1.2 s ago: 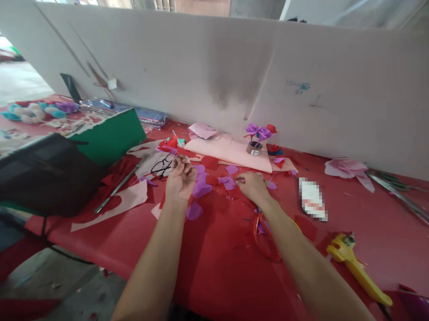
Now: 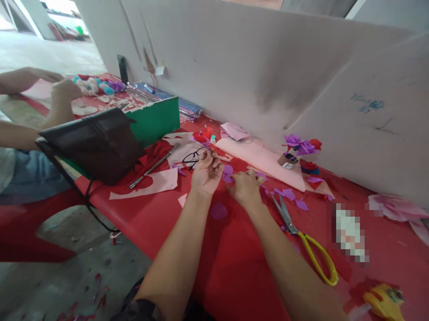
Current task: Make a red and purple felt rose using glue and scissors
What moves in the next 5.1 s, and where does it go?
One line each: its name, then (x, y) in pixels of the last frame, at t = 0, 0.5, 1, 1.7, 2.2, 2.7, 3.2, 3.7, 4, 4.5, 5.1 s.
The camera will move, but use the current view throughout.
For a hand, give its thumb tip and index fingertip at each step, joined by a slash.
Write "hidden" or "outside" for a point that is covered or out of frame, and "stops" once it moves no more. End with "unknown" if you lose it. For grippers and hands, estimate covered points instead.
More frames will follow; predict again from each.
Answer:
red and purple felt rose: (203, 137) (235, 148) (271, 191) (279, 191) (283, 194) (285, 195) (300, 197) (317, 210) (316, 222) (322, 233) (323, 226)
purple felt petal: (228, 179) (252, 187) (307, 220) (315, 227) (319, 228) (330, 228) (358, 229) (374, 260) (379, 266) (382, 271) (373, 243)
left hand: (214, 150)/(212, 152) (240, 161)/(239, 164) (300, 226)/(289, 217) (303, 228)/(293, 220) (305, 227)/(294, 223) (315, 224)/(308, 220) (306, 211)/(295, 213) (321, 227)/(304, 230) (323, 241)/(307, 235) (318, 244)/(308, 235) (321, 234)/(310, 227)
right hand: (230, 183)/(230, 183) (258, 184)/(255, 187) (302, 218)/(295, 216) (300, 228)/(298, 217) (303, 224)/(296, 221) (313, 224)/(304, 218) (339, 227)/(337, 225) (341, 244)/(344, 242) (336, 246)/(347, 250) (340, 244)/(352, 243) (325, 233)/(332, 222)

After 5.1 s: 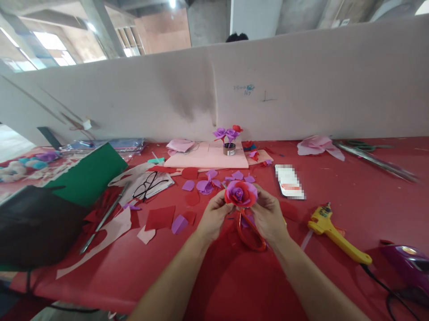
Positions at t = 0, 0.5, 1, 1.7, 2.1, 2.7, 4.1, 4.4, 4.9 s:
red and purple felt rose: (240, 193) (236, 191) (235, 190) (235, 188) (234, 187) (234, 188) (235, 188) stops
purple felt petal: (251, 192) (246, 186) (243, 183) (239, 180) (236, 179) (224, 187) (230, 196) (232, 198) (237, 201)

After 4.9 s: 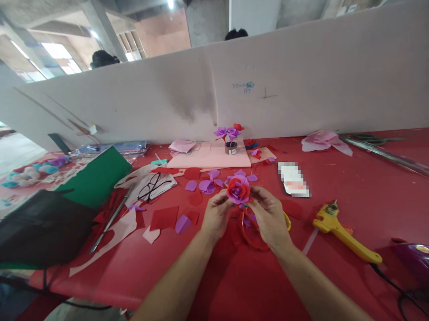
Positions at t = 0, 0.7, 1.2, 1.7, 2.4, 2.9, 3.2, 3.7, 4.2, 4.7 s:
red and purple felt rose: (238, 190) (236, 193) (234, 199) (233, 195) (237, 193) (243, 197) (241, 196) (240, 193) (225, 185) (214, 181)
purple felt petal: (238, 201) (238, 204) (237, 210) (237, 205) (240, 182) (250, 188) (249, 188) (248, 188) (232, 185) (221, 180)
left hand: (237, 200)/(234, 192) (238, 202)/(233, 193) (234, 202)/(232, 196) (237, 201)/(234, 198) (235, 199)/(233, 194) (240, 202)/(238, 196) (240, 202)/(237, 194) (237, 200)/(235, 193) (226, 193)/(222, 187) (217, 188)/(212, 184)
right hand: (244, 197)/(243, 189) (236, 203)/(241, 191) (237, 207)/(242, 195) (238, 202)/(241, 194) (247, 194)/(247, 190) (253, 186)/(250, 184) (253, 187)/(249, 183) (262, 181)/(252, 181) (258, 184)/(255, 185) (251, 189)/(247, 191)

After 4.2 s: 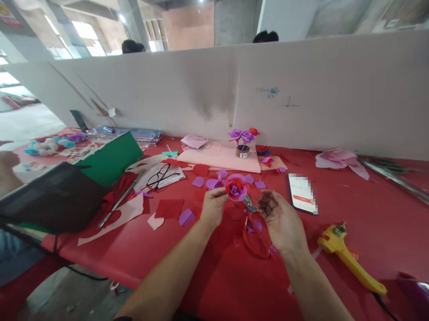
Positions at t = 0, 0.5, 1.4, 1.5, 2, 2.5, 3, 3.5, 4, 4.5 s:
red and purple felt rose: (235, 187) (224, 181) (246, 199) (246, 199) (246, 203) (245, 198) (247, 197) (244, 191) (235, 187) (225, 185)
purple felt petal: (242, 188) (231, 181) (254, 190) (256, 193) (258, 198) (256, 196) (258, 195) (256, 195) (248, 196) (240, 197)
left hand: (235, 195)/(232, 189) (227, 189)/(221, 184) (244, 205)/(241, 199) (244, 205)/(241, 199) (245, 206)/(242, 200) (245, 204)/(243, 198) (244, 204)/(242, 197) (244, 201)/(241, 196) (242, 195)/(237, 196) (241, 196)/(234, 196)
right hand: (270, 192)/(265, 193) (261, 195)/(256, 197) (274, 191)/(257, 191) (278, 191)/(258, 192) (278, 190)/(260, 193) (275, 192)/(260, 194) (267, 194)/(260, 194) (259, 195)/(258, 196) (254, 197)/(255, 197) (246, 200)/(248, 201)

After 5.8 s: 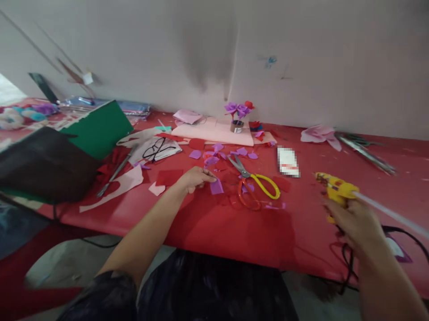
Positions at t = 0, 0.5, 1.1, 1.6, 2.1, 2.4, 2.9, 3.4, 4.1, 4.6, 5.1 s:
red and purple felt rose: (212, 161) (208, 159) (212, 160) (214, 161) (215, 162) (216, 162) (216, 163) (216, 163) (216, 163) (207, 158) (246, 156)
purple felt petal: (216, 186) (210, 188) (210, 188) (210, 189) (210, 188) (210, 189) (211, 190) (212, 188) (211, 189) (214, 178) (241, 167)
yellow hot glue gun: (339, 192) (234, 194) (226, 193) (227, 193) (227, 193) (229, 193) (234, 192) (239, 193) (243, 192) (322, 201) (323, 200)
left hand: (220, 182)/(214, 180) (210, 183)/(210, 182) (210, 185)/(210, 184) (205, 187)/(211, 184) (206, 188)/(211, 184) (206, 188)/(210, 184) (206, 187)/(211, 184) (207, 188)/(211, 184) (207, 188)/(210, 184) (209, 174)/(212, 174) (247, 172)/(246, 160)
right hand: (319, 197)/(317, 198) (234, 201)/(236, 211) (225, 198)/(233, 215) (225, 198)/(236, 217) (224, 198)/(236, 217) (226, 198)/(238, 216) (230, 198)/(243, 217) (234, 198)/(245, 215) (237, 198)/(249, 216) (313, 201)/(319, 202) (267, 177)/(264, 166)

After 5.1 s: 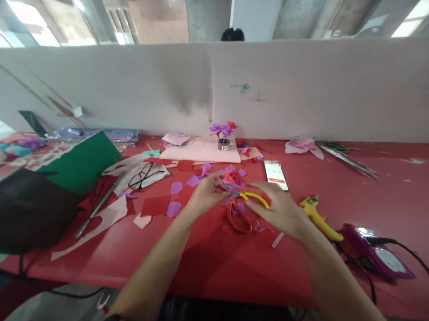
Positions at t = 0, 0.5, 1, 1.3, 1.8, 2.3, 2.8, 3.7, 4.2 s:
red and purple felt rose: (232, 178) (232, 189) (222, 188) (219, 186) (220, 184) (216, 177) (221, 184) (227, 188) (228, 186)
purple felt petal: (228, 190) (240, 203) (246, 190) (245, 181) (240, 180) stops
left hand: (234, 195)/(232, 182) (235, 198)/(230, 184) (221, 186)/(220, 184) (220, 186)/(219, 187) (224, 187)/(223, 184) (227, 185)/(227, 186) (233, 189)/(230, 188) (228, 190)/(229, 185) (227, 189)/(230, 185)
right hand: (254, 199)/(251, 187) (242, 197)/(235, 195) (249, 184)/(247, 183) (248, 175)/(250, 172) (246, 176)/(246, 173) (250, 176)/(247, 172) (248, 176)/(244, 173) (243, 180)/(240, 175) (243, 180)/(239, 176)

